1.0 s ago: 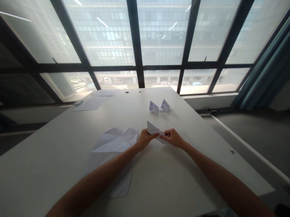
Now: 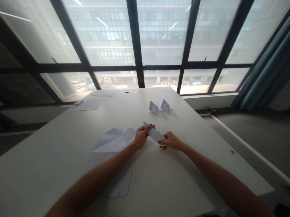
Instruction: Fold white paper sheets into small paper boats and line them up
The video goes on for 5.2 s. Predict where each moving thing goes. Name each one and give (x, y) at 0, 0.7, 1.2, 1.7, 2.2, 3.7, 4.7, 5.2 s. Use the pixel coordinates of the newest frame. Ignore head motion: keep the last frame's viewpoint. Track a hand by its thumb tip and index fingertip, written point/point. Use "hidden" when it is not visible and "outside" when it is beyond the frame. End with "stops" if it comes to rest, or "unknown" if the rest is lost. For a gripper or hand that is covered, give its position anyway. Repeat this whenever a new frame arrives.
white paper boat: (155, 134) (156, 127) (158, 132) (160, 137) (161, 135) (142, 111) (141, 108) (141, 108)
creased white paper sheet: (111, 156) (111, 156) (111, 156) (111, 156) (111, 156) (111, 156) (147, 147) (152, 153)
left hand: (151, 126)/(152, 125) (155, 128)/(158, 126) (159, 133)/(159, 134) (160, 134)/(159, 137) (157, 136)/(159, 133) (143, 114)/(140, 113) (137, 106)/(134, 104) (152, 141)/(150, 131)
right hand: (159, 142)/(160, 145) (163, 135)/(163, 136) (162, 133)/(164, 138) (164, 134)/(166, 135) (165, 134)/(166, 131) (164, 130)/(163, 133) (155, 144)/(151, 139) (156, 138)/(153, 133)

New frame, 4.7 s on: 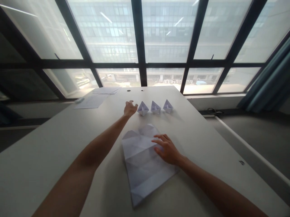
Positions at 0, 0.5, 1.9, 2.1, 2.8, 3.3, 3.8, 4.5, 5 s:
creased white paper sheet: (147, 158) (153, 161) (158, 158) (159, 158) hidden hidden hidden (161, 159) (159, 149)
left hand: (138, 106)/(135, 103) (152, 143)/(151, 132) (149, 137)/(150, 128) (154, 142)/(154, 131) unknown
right hand: (156, 148)/(152, 142) (157, 141)/(154, 135) (159, 143)/(158, 134) (161, 142)/(159, 133) unknown

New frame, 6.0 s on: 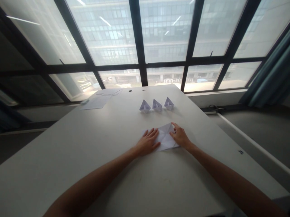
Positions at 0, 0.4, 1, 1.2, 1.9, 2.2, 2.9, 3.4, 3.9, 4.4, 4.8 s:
right hand: (171, 132)/(172, 122) (161, 139)/(158, 130) (160, 140)/(160, 130) (161, 139)/(161, 129) (166, 134)/(168, 126) (166, 134)/(168, 126) unknown

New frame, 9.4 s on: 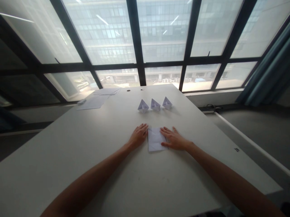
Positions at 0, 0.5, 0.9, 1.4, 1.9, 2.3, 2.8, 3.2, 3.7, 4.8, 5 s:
left hand: (148, 131)/(150, 126) (156, 152)/(154, 149) (156, 148)/(156, 149) (156, 152)/(155, 148) (156, 150)/(154, 150) (154, 152)/(155, 149) (154, 152)/(157, 144) (151, 132)/(151, 126) (154, 138)/(151, 128) (156, 138)/(158, 126) (158, 140)/(160, 129)

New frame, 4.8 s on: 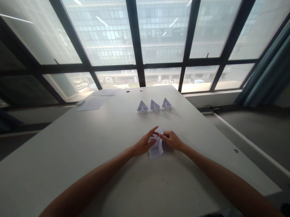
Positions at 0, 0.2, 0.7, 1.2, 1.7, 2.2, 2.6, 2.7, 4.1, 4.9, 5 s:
creased white paper sheet: (157, 146) (158, 146) (162, 140) (160, 142) (162, 141) (161, 141) (160, 142) (160, 142) (160, 144) stops
left hand: (156, 139)/(158, 127) (157, 141)/(159, 130) (157, 144)/(160, 136) (158, 146)/(159, 133) stops
right hand: (159, 136)/(163, 142) (162, 135)/(165, 140) (171, 133)/(171, 126) (162, 139)/(160, 130) (169, 131)/(170, 126) (169, 130)/(167, 122) (164, 132)/(162, 137) (163, 135)/(162, 140) (168, 135)/(165, 128) (160, 142)/(154, 136) (160, 142)/(154, 136)

